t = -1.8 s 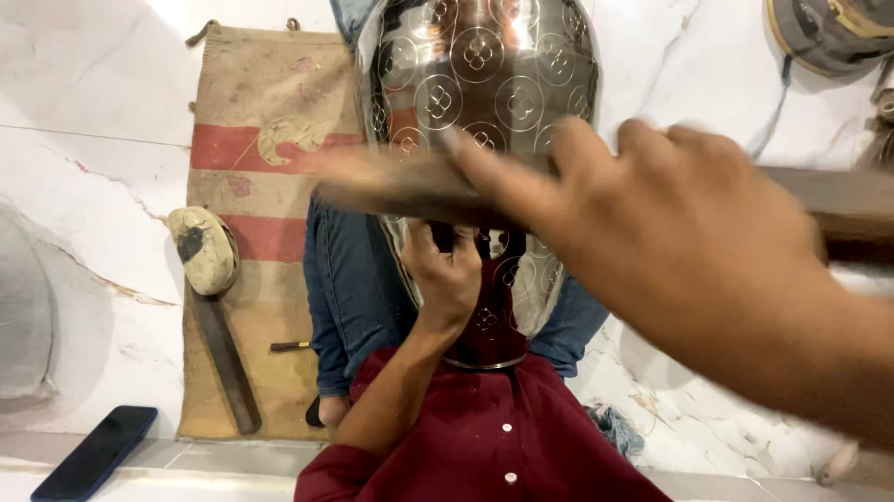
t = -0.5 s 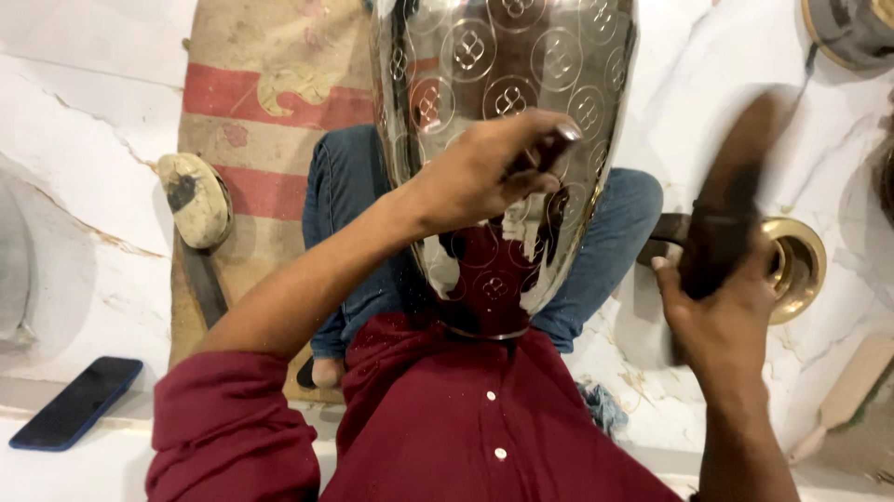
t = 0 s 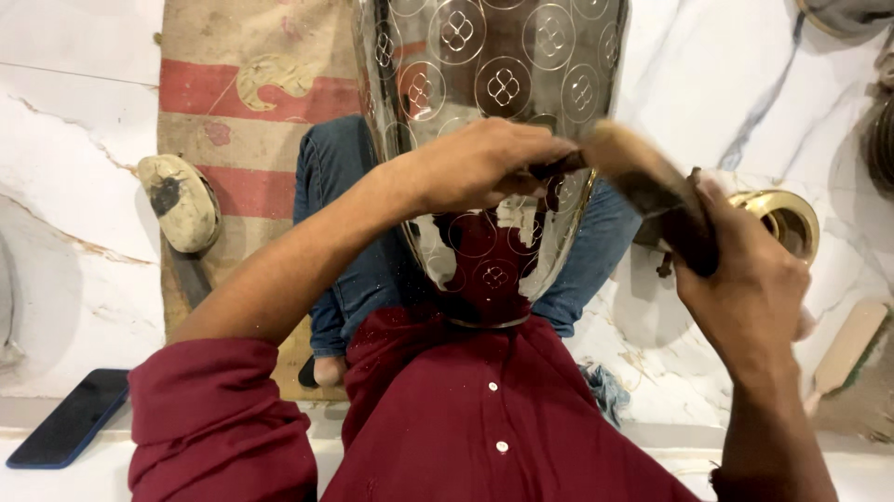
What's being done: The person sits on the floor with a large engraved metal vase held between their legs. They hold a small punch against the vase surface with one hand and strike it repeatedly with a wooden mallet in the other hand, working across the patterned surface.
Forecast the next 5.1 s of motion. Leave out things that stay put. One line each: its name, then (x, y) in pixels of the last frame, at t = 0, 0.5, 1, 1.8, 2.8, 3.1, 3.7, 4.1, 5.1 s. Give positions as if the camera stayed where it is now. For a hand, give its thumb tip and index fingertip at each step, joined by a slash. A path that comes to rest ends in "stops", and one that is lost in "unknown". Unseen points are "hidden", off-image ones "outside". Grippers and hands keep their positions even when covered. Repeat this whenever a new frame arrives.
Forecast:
wooden mallet stick: (677, 216) (687, 143) (531, 177) (564, 130) (695, 266) (677, 260) (699, 257) (725, 171) (532, 176)
small metal punch: (555, 165) (498, 152) (483, 163) (458, 181) (577, 202) (577, 141) (573, 179) (537, 147) hidden
left hand: (538, 193)/(584, 150) (519, 171)/(515, 131) (473, 190)/(472, 181) (491, 175)/(473, 160) (552, 217)/(603, 198) (557, 167)/(602, 125) (545, 201)/(597, 170) (537, 175)/(561, 134) (470, 204)/(461, 187)
right hand: (675, 250)/(698, 194) (691, 202)/(720, 139) (596, 196)/(480, 126) (668, 148)/(570, 97) (635, 286)/(705, 263) (619, 288)/(702, 251) (655, 264)/(714, 225) (709, 213)/(756, 136) (618, 188)/(487, 145)

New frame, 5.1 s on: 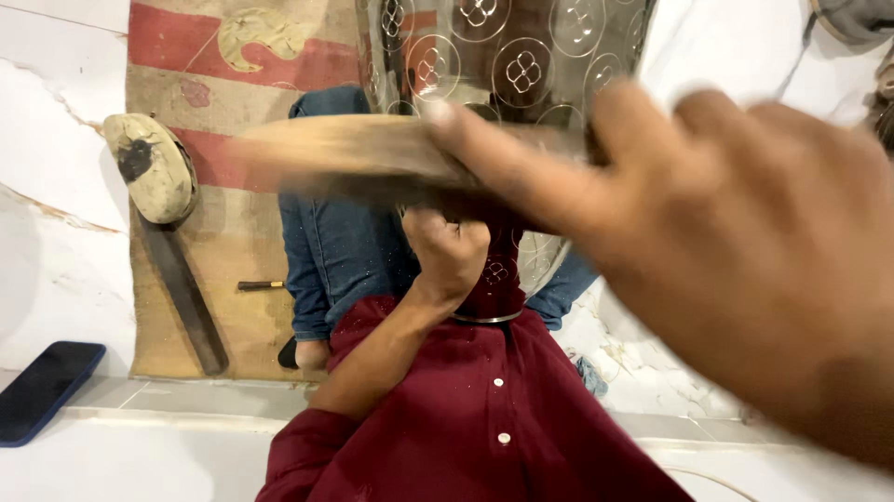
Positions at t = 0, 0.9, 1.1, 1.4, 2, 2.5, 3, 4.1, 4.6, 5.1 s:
wooden mallet stick: (545, 174) (616, 164) (636, 156) (616, 119) (664, 200) (700, 295) (638, 245) (654, 147) (678, 100) (639, 202)
small metal punch: hidden (446, 206) (449, 191) (466, 159) (554, 158) (572, 212) (344, 31) (508, 122) (447, 163) (561, 146)
left hand: (467, 191)/(459, 173) (462, 173)/(437, 148) (476, 167)/(449, 141) (502, 156)/(488, 146) (543, 184)/(575, 144) (541, 217)/(585, 207) (377, 33)/outside (528, 137)/(536, 101) (474, 153)/(460, 126) (550, 157)/(596, 123)
right hand: (633, 194)/(501, 138) (602, 157)/(506, 77) (637, 150)/(542, 79) (669, 170)/(630, 46) (677, 240)/(698, 177) (618, 279)/(692, 266) (584, 257)/(632, 233) (684, 193)/(691, 93) (697, 122)/(608, 35) (630, 227)/(673, 174)

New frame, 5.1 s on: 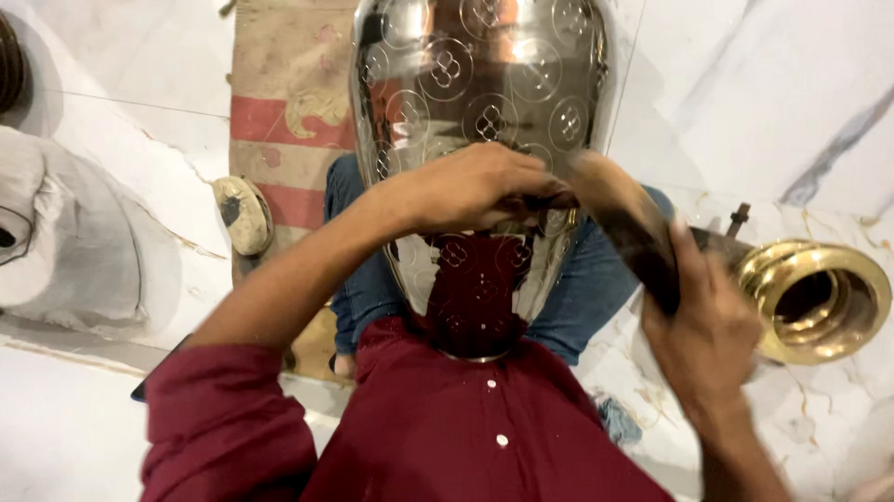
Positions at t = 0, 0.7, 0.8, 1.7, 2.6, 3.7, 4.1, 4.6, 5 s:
wooden mallet stick: (650, 251) (734, 298) (645, 271) (602, 166) (642, 143) (704, 210) (748, 246) (693, 231) (660, 239)
small metal punch: (548, 201) (564, 205) (560, 206) (448, 211) (437, 202) (541, 182) (549, 184) (534, 178) (535, 186)
left hand: (539, 211)/(581, 179) (535, 219)/(592, 201) (537, 219)/(594, 203) (478, 196)/(457, 178) (470, 196)/(438, 179) (533, 207)/(556, 171) (537, 209)/(563, 173) (526, 203)/(556, 158) (514, 209)/(552, 170)
right hand: (645, 275)/(682, 225) (648, 282)/(692, 273) (631, 285)/(684, 265) (629, 194)/(518, 126) (649, 165)/(577, 91) (669, 257)/(695, 188) (659, 265)/(695, 224) (655, 260)/(704, 206) (656, 254)/(703, 190)

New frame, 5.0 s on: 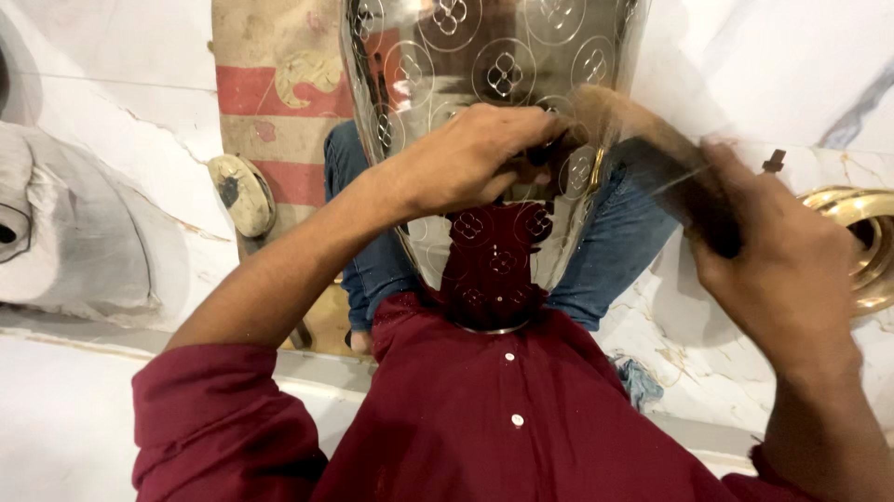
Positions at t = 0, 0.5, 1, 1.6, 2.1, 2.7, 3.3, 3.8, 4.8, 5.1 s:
wooden mallet stick: (691, 195) (591, 105) (596, 137) (573, 112) (757, 107) (700, 261) (638, 227) (686, 199) (566, 202) (665, 112)
small metal punch: (552, 145) (454, 165) (447, 189) (453, 172) (519, 142) (583, 197) (565, 151) (554, 142) (471, 167) (447, 174)
left hand: (530, 172)/(571, 125) (487, 170)/(468, 151) (481, 173)/(450, 156) (493, 166)/(469, 157) (531, 165)/(537, 125) (556, 216)/(601, 188) (548, 184)/(594, 136) (540, 169)/(581, 128) (475, 194)/(458, 167) (483, 167)/(453, 154)
right hand: (686, 212)/(743, 138) (659, 147)/(554, 70) (651, 153)/(553, 81) (660, 126)/(555, 55) (731, 169)/(740, 73) (639, 270)/(698, 247) (632, 256)/(684, 196) (665, 216)/(738, 157) (599, 203)/(451, 171) (680, 119)/(595, 47)

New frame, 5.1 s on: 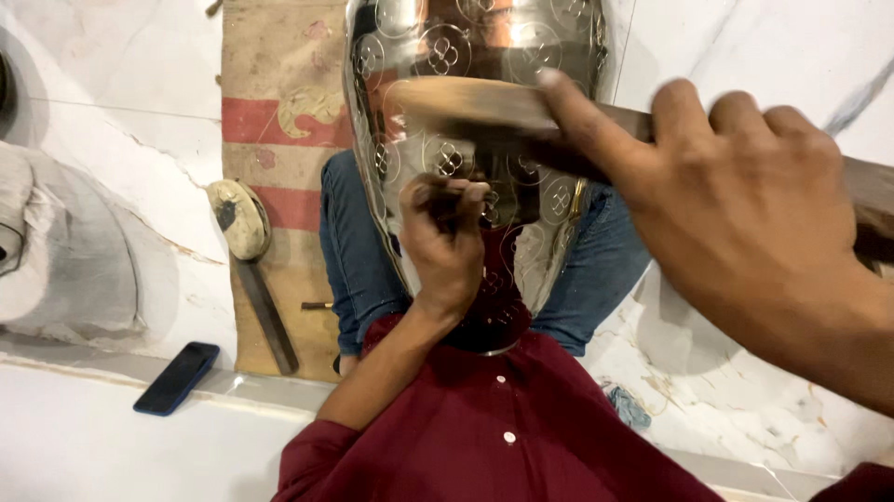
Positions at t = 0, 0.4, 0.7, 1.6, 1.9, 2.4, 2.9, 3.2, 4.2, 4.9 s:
wooden mallet stick: (636, 146) (470, 132) (600, 152) (707, 240) (633, 271) (623, 242) (628, 161) (630, 163) (687, 204) (639, 277)
small metal punch: (439, 201) (440, 219) (450, 206) (546, 188) (565, 214) (258, 86) (349, 107) (340, 113) (310, 178) (423, 193)
left hand: (473, 194)/(444, 182) (467, 196)/(436, 181) (472, 187)/(456, 171) (539, 204)/(560, 184) (544, 230)/(574, 211) (261, 45)/(248, 21) (356, 55)/(351, 31) (343, 66)/(337, 43) (309, 151)/(313, 142) (457, 207)/(446, 186)
right hand: (650, 153)/(572, 89) (586, 151)/(504, 72) (634, 173)/(540, 115) (642, 248)/(703, 222) (613, 293)/(664, 266) (590, 262)/(641, 214) (601, 130)/(618, 90) (611, 125)/(602, 104) (644, 165)/(662, 165) (589, 303)/(651, 249)

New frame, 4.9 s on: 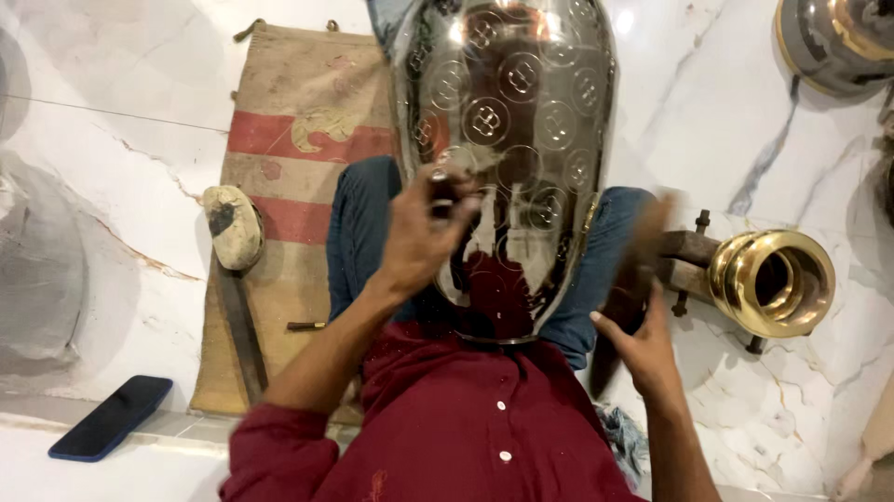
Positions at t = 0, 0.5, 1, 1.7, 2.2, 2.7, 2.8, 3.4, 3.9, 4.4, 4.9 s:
wooden mallet stick: (631, 286) (616, 286) (664, 269) (622, 232) (670, 297) (684, 316) (731, 314) (680, 250) (598, 217) (673, 204) (665, 213)
small metal punch: (447, 190) (551, 231) (529, 224) (476, 240) (562, 198) (573, 233) (572, 237) (537, 209) (468, 253) (461, 233) (465, 242)
left hand: (479, 203)/(469, 183) (531, 253)/(572, 216) (528, 242)/(549, 215) (503, 237)/(491, 221) (556, 230)/(584, 199) (543, 249)/(590, 226) (546, 253)/(595, 235) (539, 227)/(556, 193) (493, 239)/(470, 218) (493, 227)/(472, 217) (486, 228)/(472, 207)
right hand: (588, 313)/(638, 261) (618, 321)/(641, 264) (674, 300)/(663, 232) (651, 261)/(591, 177) (627, 324)/(693, 286) (640, 314)/(687, 296) (660, 308)/(711, 302) (701, 282)/(678, 211) (596, 217)/(511, 163) (642, 209)/(582, 155) (615, 196)/(514, 155)

